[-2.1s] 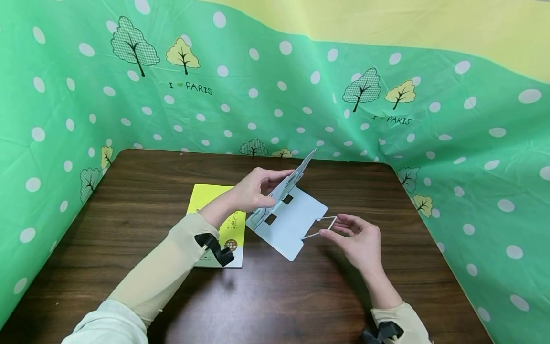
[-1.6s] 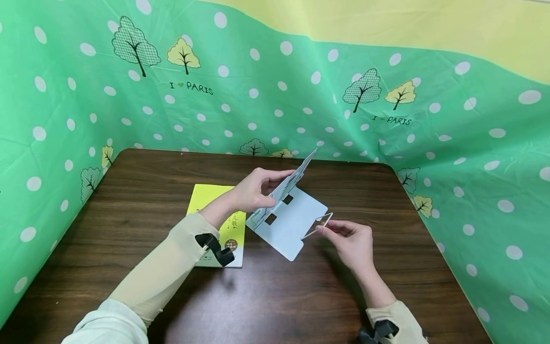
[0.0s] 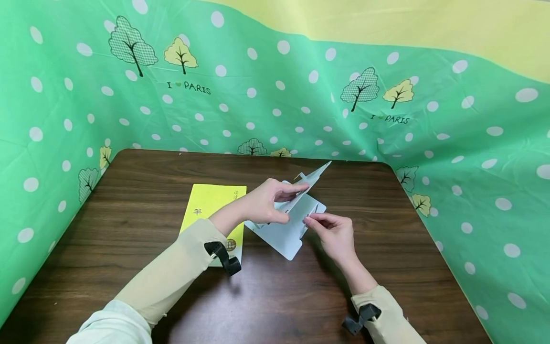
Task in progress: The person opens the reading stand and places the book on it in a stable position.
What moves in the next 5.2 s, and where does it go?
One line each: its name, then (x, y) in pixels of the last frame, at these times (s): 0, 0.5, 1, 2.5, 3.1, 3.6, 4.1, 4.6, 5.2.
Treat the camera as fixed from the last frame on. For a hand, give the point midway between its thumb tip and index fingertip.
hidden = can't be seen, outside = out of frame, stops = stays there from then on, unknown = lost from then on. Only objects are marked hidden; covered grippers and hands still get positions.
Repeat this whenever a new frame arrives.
left hand: (307, 201) (315, 212) (322, 221) (327, 228) (327, 230) (327, 231) (326, 231) (322, 227) (318, 211)
right hand: (315, 220) (315, 219) (317, 220) (323, 223) (322, 223) (323, 222) (324, 223) (326, 225) (330, 228)

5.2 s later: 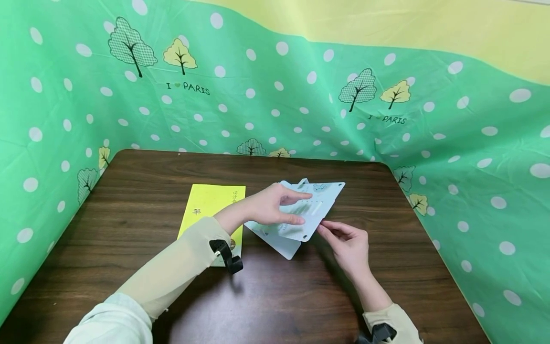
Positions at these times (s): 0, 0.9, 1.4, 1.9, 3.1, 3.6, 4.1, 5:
left hand: (317, 211) (324, 188) (329, 180) (335, 185) (331, 185) (325, 182) (320, 181) (310, 182)
right hand: (329, 227) (326, 240) (318, 245) (316, 243) (320, 243) (327, 242) (333, 241) (344, 235)

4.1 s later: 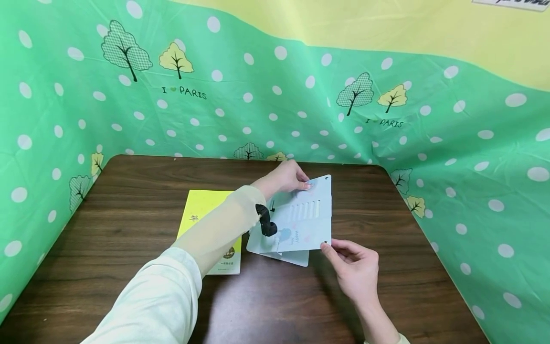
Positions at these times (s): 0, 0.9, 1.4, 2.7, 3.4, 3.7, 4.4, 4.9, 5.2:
left hand: (319, 185) (309, 186) (302, 186) (290, 190) (286, 193) (285, 194) (282, 198) stops
right hand: (334, 246) (345, 240) (352, 233) (358, 215) (359, 207) (358, 203) (356, 195) (355, 191) (354, 189)

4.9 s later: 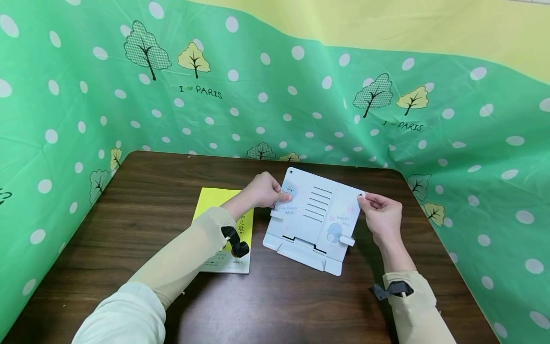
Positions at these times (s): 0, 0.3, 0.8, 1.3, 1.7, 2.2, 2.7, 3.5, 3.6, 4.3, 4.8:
left hand: (294, 202) (293, 203) (293, 205) (292, 208) (291, 208) (291, 210) (292, 210) (289, 211) (288, 211) (271, 207) (238, 207)
right hand: (370, 195) (369, 193) (367, 191) (365, 188) (364, 187) (363, 186) (362, 185) (365, 187) (367, 187) (351, 192) (323, 204)

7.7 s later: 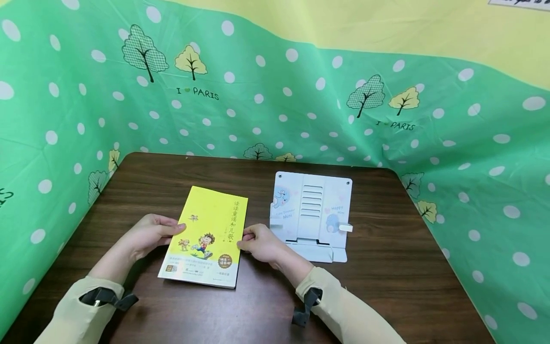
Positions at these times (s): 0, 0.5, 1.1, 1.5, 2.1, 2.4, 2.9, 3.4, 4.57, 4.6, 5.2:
yellow children's book: (209, 234) (203, 233) (200, 230) (199, 227) (206, 220) (211, 216) (219, 208) (230, 199) (263, 181) (264, 180) (279, 174)
left hand: (193, 229) (185, 229) (181, 227) (179, 224) (184, 218) (190, 213) (197, 206) (208, 197) (240, 181) (241, 181) (256, 176)
right hand: (245, 243) (243, 240) (240, 237) (242, 232) (248, 221) (253, 218) (262, 211) (273, 202) (306, 184) (307, 184) (321, 178)

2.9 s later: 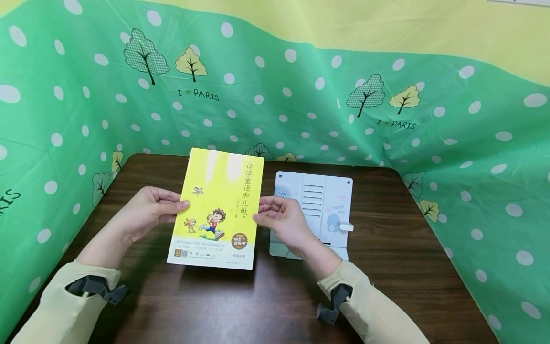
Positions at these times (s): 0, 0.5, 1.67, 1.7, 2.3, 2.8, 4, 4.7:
yellow children's book: (219, 208) (230, 199) (262, 181) (263, 180) (279, 174) (288, 171) (310, 169) (313, 171)
left hand: (198, 206) (208, 197) (240, 181) (241, 181) (256, 176) (266, 175) (291, 174) (295, 176)
right hand: (262, 211) (273, 202) (305, 184) (306, 183) (320, 178) (329, 175) (350, 171) (352, 174)

